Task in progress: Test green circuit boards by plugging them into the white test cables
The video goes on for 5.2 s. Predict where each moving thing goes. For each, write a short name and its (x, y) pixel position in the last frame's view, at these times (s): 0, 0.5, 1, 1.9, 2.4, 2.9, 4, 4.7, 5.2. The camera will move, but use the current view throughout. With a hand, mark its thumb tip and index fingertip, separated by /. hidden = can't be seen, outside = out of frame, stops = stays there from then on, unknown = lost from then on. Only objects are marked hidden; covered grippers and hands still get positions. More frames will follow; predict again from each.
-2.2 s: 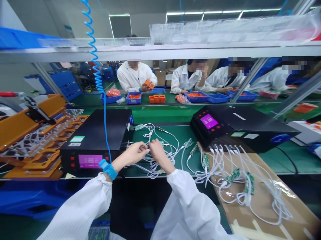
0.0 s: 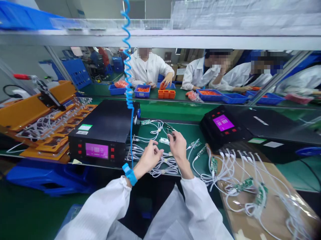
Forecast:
green circuit board: (172, 135) (175, 133) (173, 131) (166, 133) (169, 138) (189, 132) (184, 117) (168, 124) (176, 126)
green circuit board: (164, 141) (163, 141) (160, 143) (162, 139) (166, 139) (191, 132) (185, 117) (168, 124) (175, 126)
white test cable: (168, 155) (168, 156) (170, 155) (168, 155) (167, 155) (177, 155) (179, 154) (171, 154) (171, 154)
left hand: (162, 147)/(158, 143) (173, 146)/(173, 148) (170, 140)/(174, 150) (158, 133)/(158, 139) (165, 134)/(163, 142) (171, 140)/(167, 149) (179, 141)/(175, 146) (165, 139)/(164, 137) (167, 124)/(169, 127)
right hand: (168, 134)/(167, 136) (168, 130)/(176, 133) (170, 122)/(180, 132) (165, 141)/(163, 136) (166, 139)/(166, 138) (179, 129)/(182, 134) (184, 108)/(182, 113) (167, 127)/(167, 124) (173, 128)/(172, 125)

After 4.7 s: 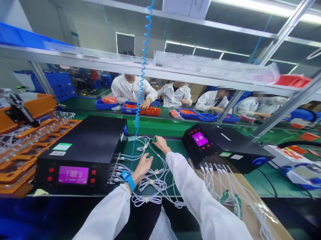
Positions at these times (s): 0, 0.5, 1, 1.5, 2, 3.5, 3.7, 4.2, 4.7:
green circuit board: (154, 140) (161, 142) (160, 141) (167, 135) (169, 135) (150, 142) (150, 140) (151, 137) (142, 135)
green circuit board: (153, 140) (161, 142) (159, 141) (166, 135) (169, 133) (149, 142) (150, 141) (150, 138) (142, 135)
green circuit board: (152, 140) (157, 142) (157, 140) (160, 135) (168, 131) (149, 142) (149, 141) (150, 137) (141, 134)
green circuit board: (132, 139) (132, 139) (132, 139) (132, 139) (132, 139) (146, 143) (147, 146) (148, 137) (139, 133)
left hand: (151, 156)/(150, 153) (152, 141)/(155, 143) (153, 143)/(155, 147) (158, 144)/(161, 146) (153, 154)/(155, 157) (138, 142)/(142, 143) (139, 143)/(143, 146) (147, 146)/(149, 148) (146, 146)/(147, 146)
right hand: (153, 142)/(153, 139) (158, 144)/(157, 141) (159, 143)/(155, 139) (160, 131)/(163, 136) (167, 124)/(171, 130) (151, 142)/(144, 141) (151, 144)/(146, 143) (152, 138)/(148, 135) (140, 136)/(140, 135)

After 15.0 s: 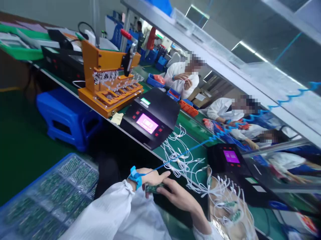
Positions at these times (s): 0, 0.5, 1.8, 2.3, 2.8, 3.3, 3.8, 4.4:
bunch of green circuit boards: (153, 189) (187, 160) (196, 125) (194, 124) (202, 122) (205, 120) stops
white test cable: (179, 136) (179, 136) (179, 136) (188, 133) stops
right hand: (156, 188)/(152, 185) (191, 159)/(190, 153) (184, 144)/(184, 141) (193, 138)/(192, 138) (201, 138)/(196, 136) (199, 136)/(192, 136) stops

